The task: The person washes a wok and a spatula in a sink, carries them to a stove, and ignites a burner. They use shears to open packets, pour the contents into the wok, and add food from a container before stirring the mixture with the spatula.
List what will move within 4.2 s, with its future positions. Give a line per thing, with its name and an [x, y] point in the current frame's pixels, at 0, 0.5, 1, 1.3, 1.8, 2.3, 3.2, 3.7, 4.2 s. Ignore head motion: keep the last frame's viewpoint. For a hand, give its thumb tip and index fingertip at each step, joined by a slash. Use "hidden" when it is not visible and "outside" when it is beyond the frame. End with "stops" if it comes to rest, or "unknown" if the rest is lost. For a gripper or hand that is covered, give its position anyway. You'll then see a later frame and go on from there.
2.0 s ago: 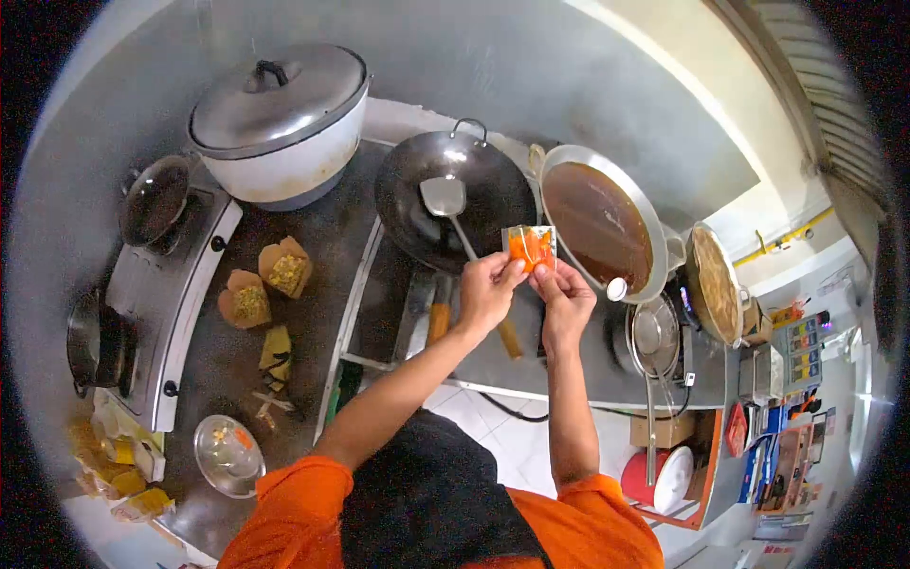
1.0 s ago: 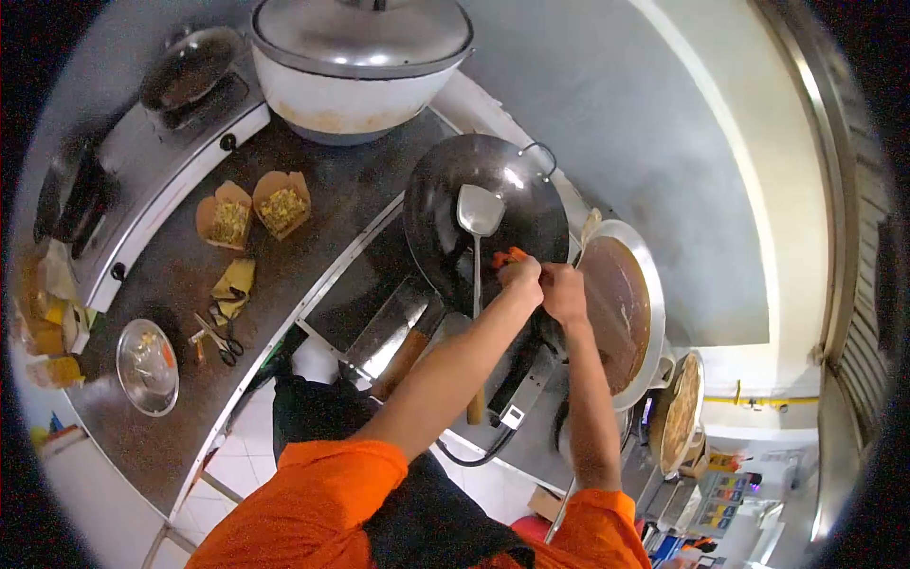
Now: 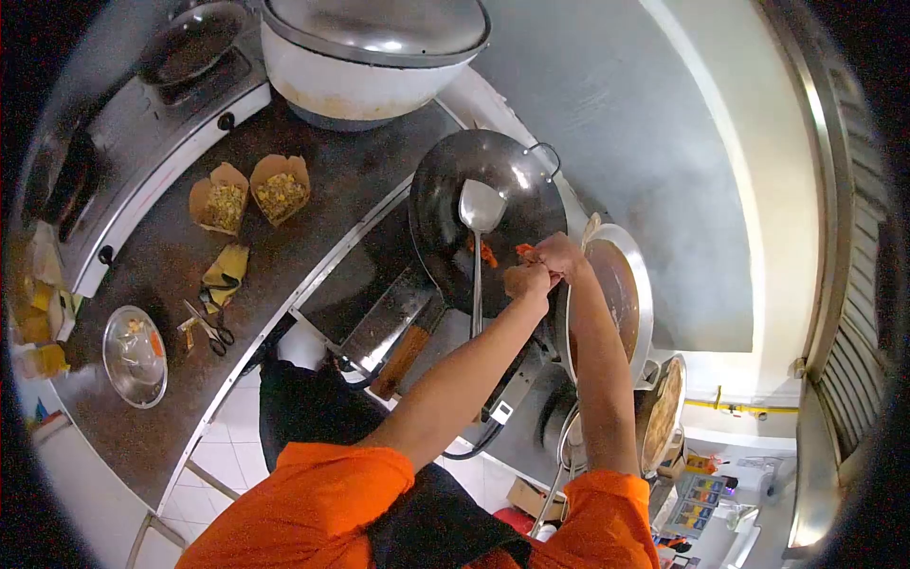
orange sauce packet: [525, 253] [528, 245] [524, 253] [533, 244] [158, 344] [154, 353] [150, 367] stops
orange sauce packet: [155, 343] [155, 343] [155, 343] [155, 343] [155, 343] [156, 342] [271, 348] [547, 282] [523, 262]
left hand: [545, 261]/[541, 260] [559, 313]/[562, 313] [267, 399]/[269, 391] [202, 384]/[201, 386] [117, 383]/[118, 383] [151, 367]/[148, 356] [229, 343]/[237, 338] [546, 295]/[551, 297] [541, 266]/[537, 271]
right hand: [532, 262]/[541, 261] [528, 247]/[537, 249] [525, 255]/[537, 252] [534, 244]/[540, 235] [155, 350]/[157, 339] [154, 336]/[162, 322] [267, 379]/[274, 348] [563, 305]/[565, 298] [546, 285]/[544, 275]

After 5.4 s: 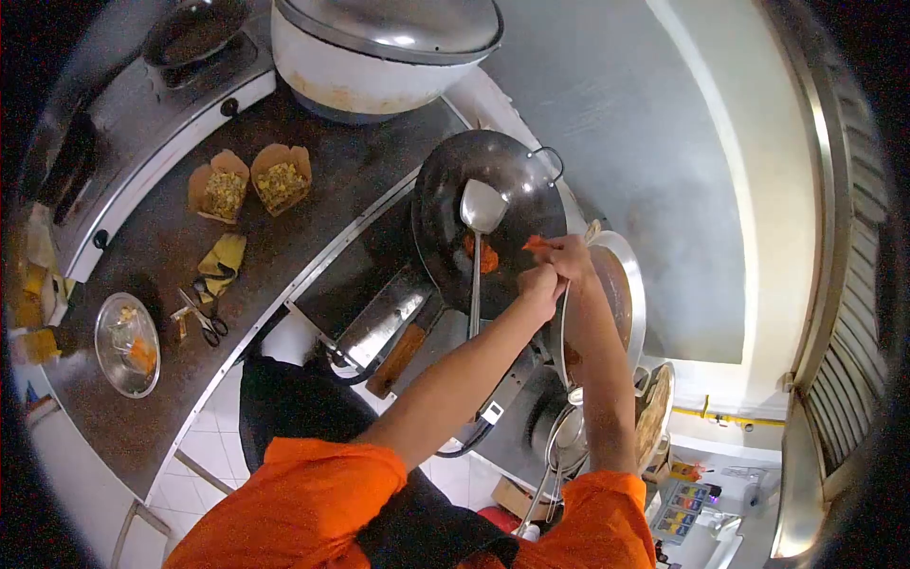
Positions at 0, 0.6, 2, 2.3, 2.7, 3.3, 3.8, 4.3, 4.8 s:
orange sauce packet: [536, 245] [521, 257] [134, 324] stops
metal spatula with wooden handle: [476, 267] [476, 267] [477, 296] [558, 260] [551, 316] [546, 291] [540, 297] [527, 289] [477, 300]
left hand: [555, 261]/[555, 263] [271, 399]/[273, 392] [408, 369]/[401, 373] [420, 362]/[408, 370] [409, 358]/[399, 367] [410, 358]/[402, 366] [274, 309]/[281, 304] [234, 223]/[187, 214] [225, 218]/[190, 200]
right hand: [540, 250]/[540, 249] [525, 255]/[536, 257] [487, 371]/[513, 367] [578, 328]/[588, 311] [632, 346]/[630, 349] [615, 317]/[604, 309] [624, 324]/[621, 323] [589, 333]/[588, 317] [486, 381]/[497, 381]

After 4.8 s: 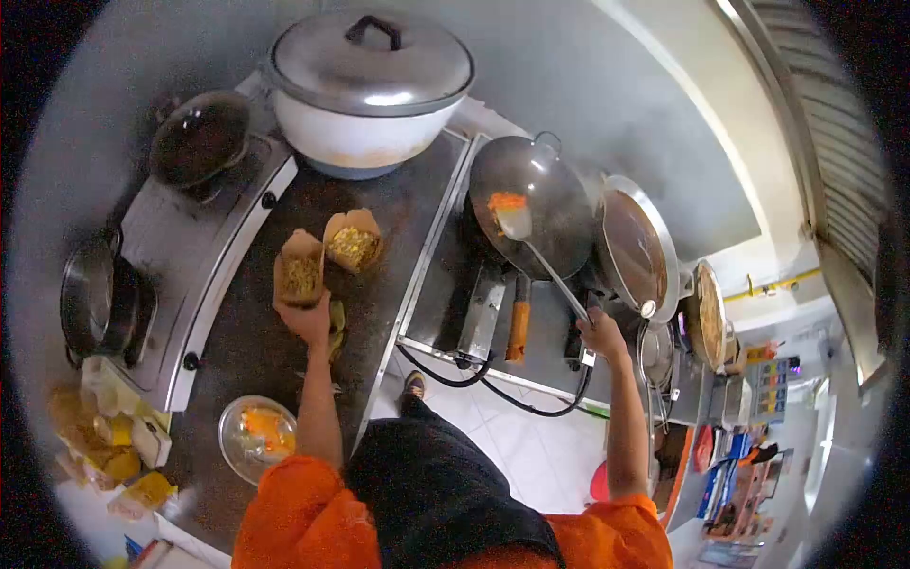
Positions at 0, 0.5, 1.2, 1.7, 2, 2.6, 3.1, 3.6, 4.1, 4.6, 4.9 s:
metal spatula with wooden handle: [549, 269] [598, 276] [615, 272] [597, 265] [595, 265] [604, 268] [614, 271] [620, 266] [602, 252] [603, 243] [606, 225]
brown paper food box: [299, 270] [503, 192] [509, 181] [268, 287] stops
brown paper food box: [353, 240] [353, 240] [353, 240] [353, 240] [353, 240] [403, 207] [554, 170] [388, 222] [361, 249] stops
left hand: [321, 291]/[281, 289] [489, 213]/[504, 172] [485, 209]/[491, 160] [297, 313]/[250, 310] [374, 290]/[324, 272] [415, 235]/[380, 203] [552, 188]/[576, 187] [393, 252]/[367, 220] [492, 310]/[475, 313] [549, 321]/[539, 329] [551, 324]/[541, 333]
right hand: [581, 324]/[588, 321] [628, 320]/[628, 318] [646, 296]/[644, 299] [640, 287]/[641, 268] [641, 286]/[642, 280] [643, 300]/[646, 299] [648, 301]/[647, 305] [666, 281]/[660, 278] [641, 250]/[642, 244] [639, 239]/[633, 236] [640, 239]/[636, 234]

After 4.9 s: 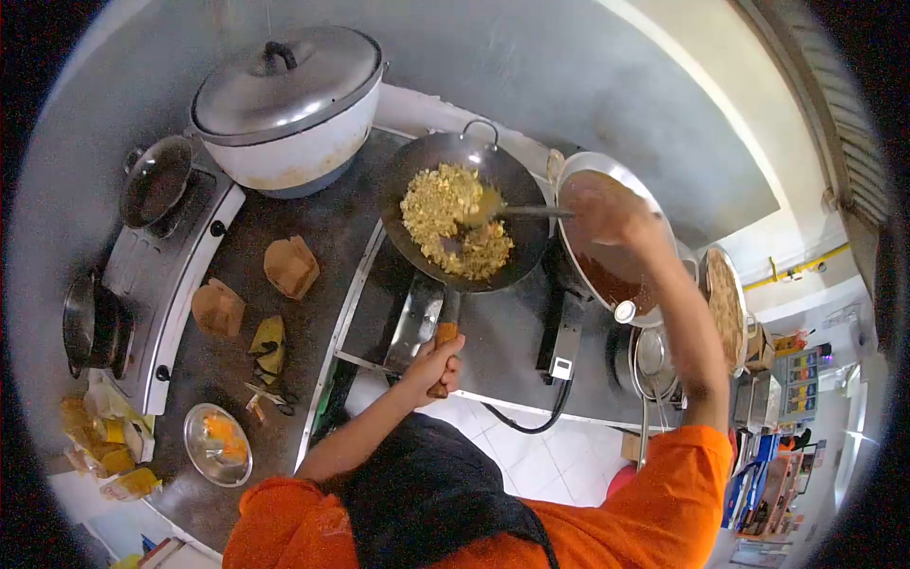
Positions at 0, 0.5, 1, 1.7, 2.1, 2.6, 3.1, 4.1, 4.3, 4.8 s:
metal spatula with wooden handle: [530, 211] [526, 201] [520, 205] [500, 186] [534, 224] [513, 222] [519, 200] [522, 222] [488, 222] [529, 230]
left hand: [464, 340]/[456, 350] [474, 338]/[468, 346] [446, 343]/[451, 348] [473, 348]/[469, 361] [447, 339]/[449, 352] [457, 344]/[451, 353] [452, 343]/[446, 355] [461, 348]/[462, 360] [466, 349]/[466, 360] [449, 347]/[445, 359]
right hand: [579, 222]/[578, 217] [592, 202]/[591, 199] [577, 203]/[581, 200] [564, 190]/[565, 191] [606, 203]/[624, 203] [569, 238]/[575, 233] [583, 218]/[581, 201] [578, 209]/[596, 206] [566, 210]/[586, 210] [598, 243]/[602, 236]

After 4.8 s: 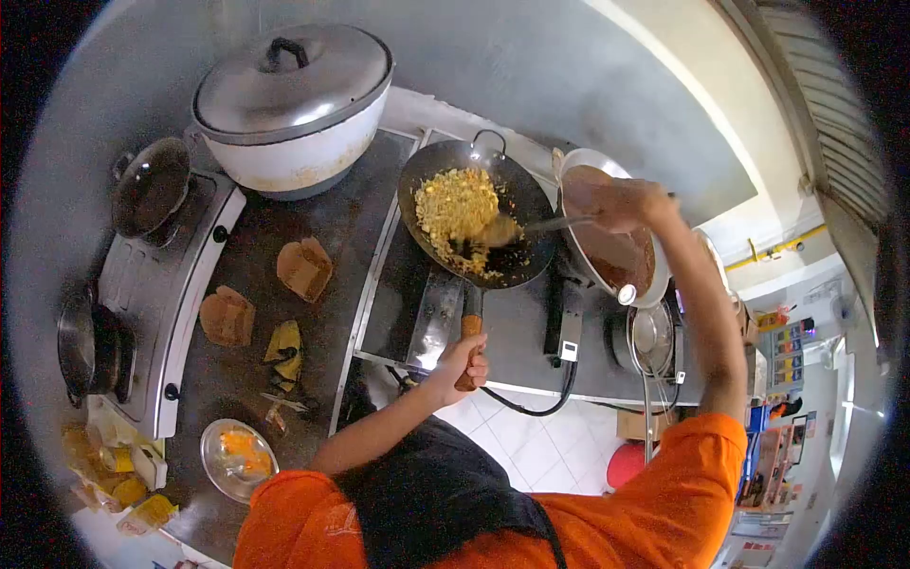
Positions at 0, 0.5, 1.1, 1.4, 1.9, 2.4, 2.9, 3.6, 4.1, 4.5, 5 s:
metal spatula with wooden handle: [547, 225] [546, 224] [560, 209] [534, 212] [517, 225] [545, 223] [536, 157] [561, 187] [516, 220] [541, 232] [548, 209]
left hand: [485, 336]/[480, 348] [484, 336]/[479, 347] [489, 338]/[484, 348] [502, 336]/[497, 348] [498, 338]/[494, 348] [471, 333]/[465, 341] [468, 336]/[465, 342] [516, 336]/[509, 350] [498, 335]/[490, 346] [470, 331]/[462, 342] [479, 337]/[472, 345]
right hand: [610, 234]/[611, 228] [610, 226]/[604, 216] [612, 203]/[610, 193] [593, 199]/[605, 198] [578, 203]/[588, 212] [597, 212]/[599, 206] [601, 163]/[608, 163] [598, 177]/[602, 173] [591, 230]/[613, 235] [606, 233]/[599, 228] [592, 212]/[589, 208]

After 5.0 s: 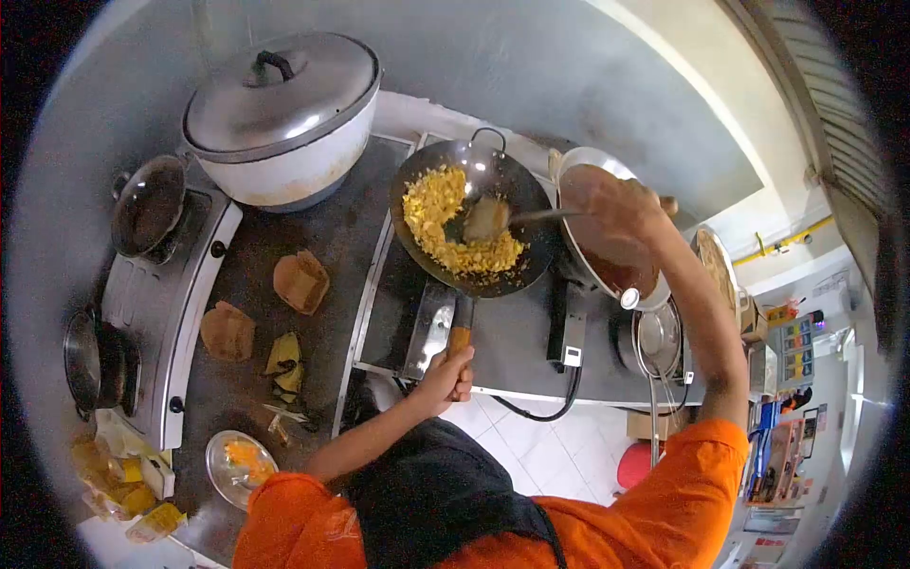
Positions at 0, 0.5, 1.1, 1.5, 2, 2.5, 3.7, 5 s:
metal spatula with wooden handle: [542, 215] [549, 214] [517, 229] [555, 252] [537, 215] [568, 203] [529, 257] [530, 218]
black wok with wooden handle: [472, 218] [475, 214] [467, 215] [465, 218] [471, 215] [445, 224] [451, 219] [472, 221]
left hand: [474, 349]/[468, 357] [496, 348]/[490, 356] [508, 343]/[504, 350] [482, 351]/[476, 358] [472, 356]/[466, 363] [465, 354]/[466, 366] [472, 353]/[468, 362] [500, 369]/[489, 373]
right hand: [588, 217]/[585, 212] [600, 214]/[599, 206] [573, 210]/[584, 214] [602, 232]/[621, 234] [595, 217]/[576, 209] [613, 191]/[616, 186] [578, 233]/[581, 233] [575, 226]/[571, 219]

